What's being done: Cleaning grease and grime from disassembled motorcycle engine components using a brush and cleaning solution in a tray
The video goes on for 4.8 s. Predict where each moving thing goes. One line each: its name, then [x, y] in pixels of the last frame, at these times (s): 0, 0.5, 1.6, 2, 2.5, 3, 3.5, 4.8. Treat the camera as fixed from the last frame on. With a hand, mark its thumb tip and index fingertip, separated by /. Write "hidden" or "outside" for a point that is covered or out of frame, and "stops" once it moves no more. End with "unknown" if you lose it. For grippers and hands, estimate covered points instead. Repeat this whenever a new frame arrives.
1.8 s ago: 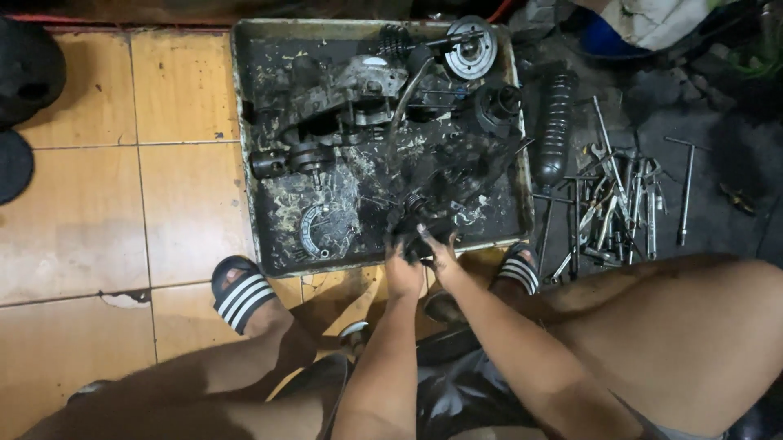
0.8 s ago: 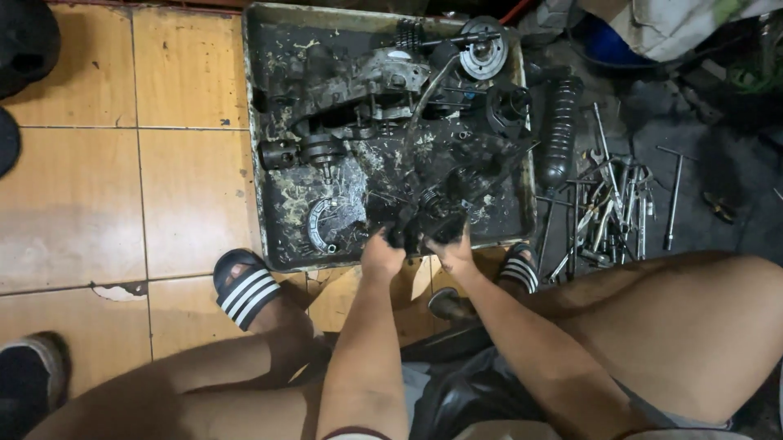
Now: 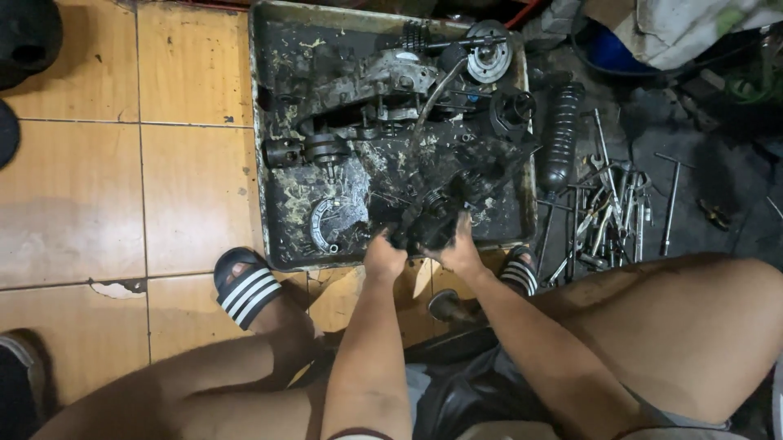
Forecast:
large greasy black crankcase half with hose: [451, 186] [451, 186] [451, 186] [451, 186] [451, 186] [449, 190] [449, 184] [485, 173]
left hand: [402, 251]/[396, 244] [413, 256]/[392, 236] [429, 254]/[416, 247] [417, 244]/[392, 229] [415, 240]/[401, 222] [414, 245]/[400, 226] [414, 243]/[400, 227] [494, 190]/[491, 196]
right hand: [453, 210]/[449, 222] [437, 218]/[434, 224] [472, 221]/[437, 221] [500, 227]/[509, 223] [509, 188]/[510, 195] [518, 174]/[502, 181] [514, 182]/[503, 188] [479, 205]/[538, 179]

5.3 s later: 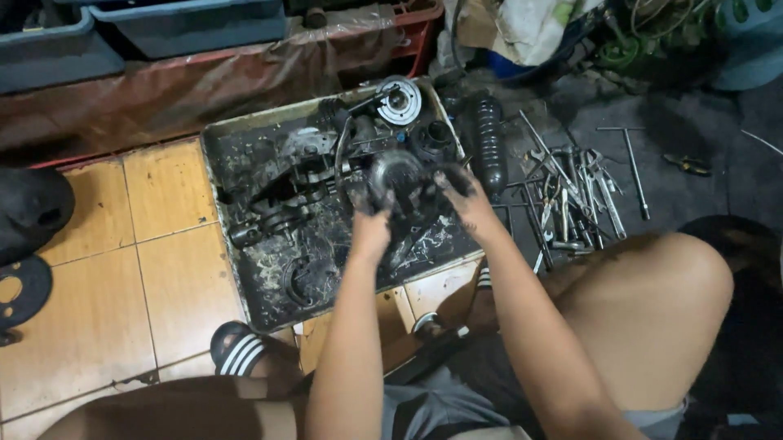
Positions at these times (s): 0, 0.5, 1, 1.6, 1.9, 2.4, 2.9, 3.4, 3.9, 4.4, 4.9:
round dark clutch assembly: [396, 178] [442, 215] [449, 223] [455, 232] [458, 236] [449, 236] stops
curved metal plate: [307, 280] [307, 280] [307, 280] [307, 280] [307, 280] [307, 280] [307, 280] [307, 280] [305, 283] [338, 233] [315, 284]
left hand: [398, 198]/[382, 189] [431, 236]/[421, 217] [389, 198]/[370, 189] [371, 243]/[353, 245] [377, 250]/[358, 246] [372, 254]/[354, 249] [355, 277]/[340, 275] [301, 297]/[298, 302] [300, 293]/[291, 293] [334, 252]/[318, 260] [328, 302]/[320, 301]
right hand: [439, 217]/[446, 187] [446, 238]/[441, 230] [438, 222]/[438, 222] [439, 227]/[437, 229] [451, 233]/[443, 236] [443, 230]/[438, 233] [452, 227]/[449, 234] [439, 244]/[441, 242] [428, 240]/[432, 239] [435, 234]/[435, 241] [430, 235]/[421, 235]

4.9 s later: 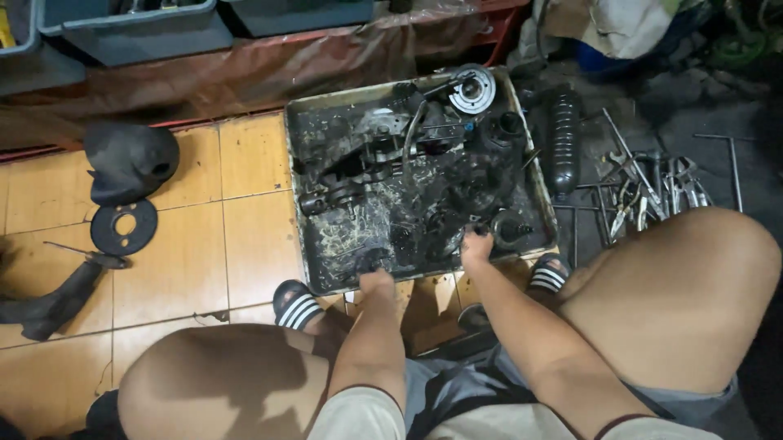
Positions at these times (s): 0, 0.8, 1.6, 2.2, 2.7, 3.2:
crankshaft with piston: [346, 194] [346, 194] [357, 212] [370, 226] [363, 244] [366, 216]
left hand: [382, 279]/[374, 277] [367, 219]/[359, 223] [367, 232]/[360, 207] [373, 241]/[364, 220] [368, 262]/[351, 237] [376, 241]/[356, 217]
right hand: [489, 229]/[480, 228] [489, 242]/[496, 242] [497, 229]/[489, 232] [499, 226]/[492, 235] [428, 223]/[435, 216] [405, 236]/[396, 240]

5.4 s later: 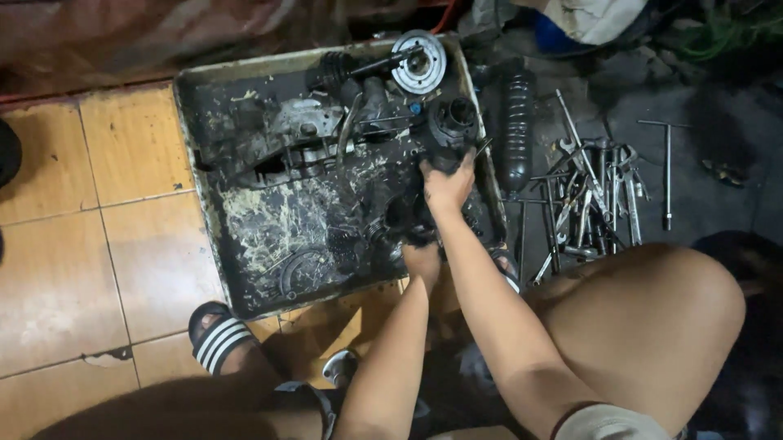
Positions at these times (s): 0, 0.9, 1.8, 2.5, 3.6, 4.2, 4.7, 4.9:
large greasy black crankcase half with hose: [404, 202] [414, 206] [416, 195] [410, 193] [419, 208] [373, 189] [363, 185] [361, 185]
crankshaft with piston: [414, 220] [412, 229] hidden hidden hidden [379, 211] [372, 203] [367, 203]
left hand: [434, 239]/[424, 235] [433, 233]/[422, 234] [427, 233]/[415, 225] [435, 266]/[429, 270] [392, 245]/[376, 220] [338, 222]/[306, 210] [319, 209]/[299, 217] [315, 211]/[300, 212]
right hand: [427, 164]/[471, 149] [463, 162]/[472, 160] [445, 221]/[449, 216] [440, 205]/[450, 203] [437, 216]/[451, 222] [429, 197]/[404, 207] [403, 171]/[415, 162] [405, 131]/[419, 120]

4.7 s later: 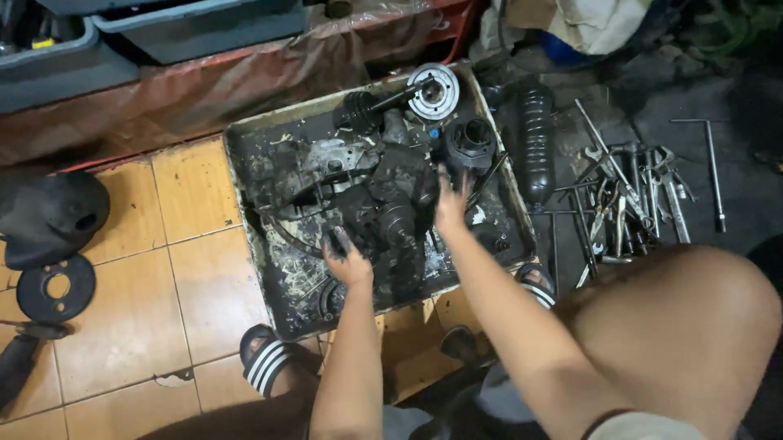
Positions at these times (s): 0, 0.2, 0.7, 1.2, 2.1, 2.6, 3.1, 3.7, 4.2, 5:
large greasy black crankcase half with hose: [385, 208] [382, 207] [377, 214] [367, 222] [363, 227] [350, 234] [347, 234] [345, 229] [348, 227] [348, 221]
crankshaft with piston: [394, 224] [388, 224] [386, 233] [375, 241] [369, 248] [353, 254] [351, 256] [352, 252] [350, 251] [351, 244]
left hand: [345, 232]/[328, 241] [341, 234]/[328, 237] [339, 240]/[322, 241] [343, 271]/[309, 284] [375, 281]/[344, 256] [314, 250]/[263, 244] [312, 253]/[291, 245] [304, 237]/[298, 242] [295, 233]/[295, 242] [290, 222]/[290, 227]
right hand: [418, 191]/[429, 182] [418, 154]/[431, 142] [398, 173]/[410, 158] [387, 187]/[409, 168] [379, 198]/[400, 176] [363, 198]/[388, 176] [365, 201]/[390, 179] [369, 201]/[396, 179] [370, 194]/[395, 173] [377, 193]/[402, 175]

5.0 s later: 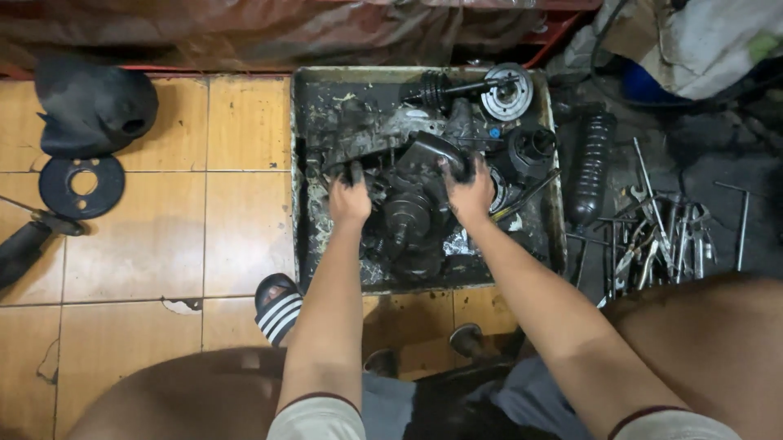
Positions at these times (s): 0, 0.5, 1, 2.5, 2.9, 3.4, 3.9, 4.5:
large greasy black crankcase half with hose: [410, 189] [421, 201] [435, 197] [484, 204] [481, 199] [480, 193] [472, 187] [471, 184]
crankshaft with piston: [406, 213] [415, 223] [429, 221] hidden hidden hidden hidden hidden
left hand: [357, 174]/[350, 180] [393, 226]/[379, 209] [409, 230]/[392, 209] [478, 230]/[445, 202] [476, 230]/[443, 200] [468, 208]/[442, 188] [455, 189]/[440, 190] [453, 182]/[442, 186]
right hand: [446, 170]/[474, 159] [473, 163]/[478, 166] [488, 163]/[499, 161] [523, 211]/[494, 179] [515, 200]/[492, 165] [507, 187]/[503, 180] [486, 230]/[504, 185] [492, 212]/[497, 186]

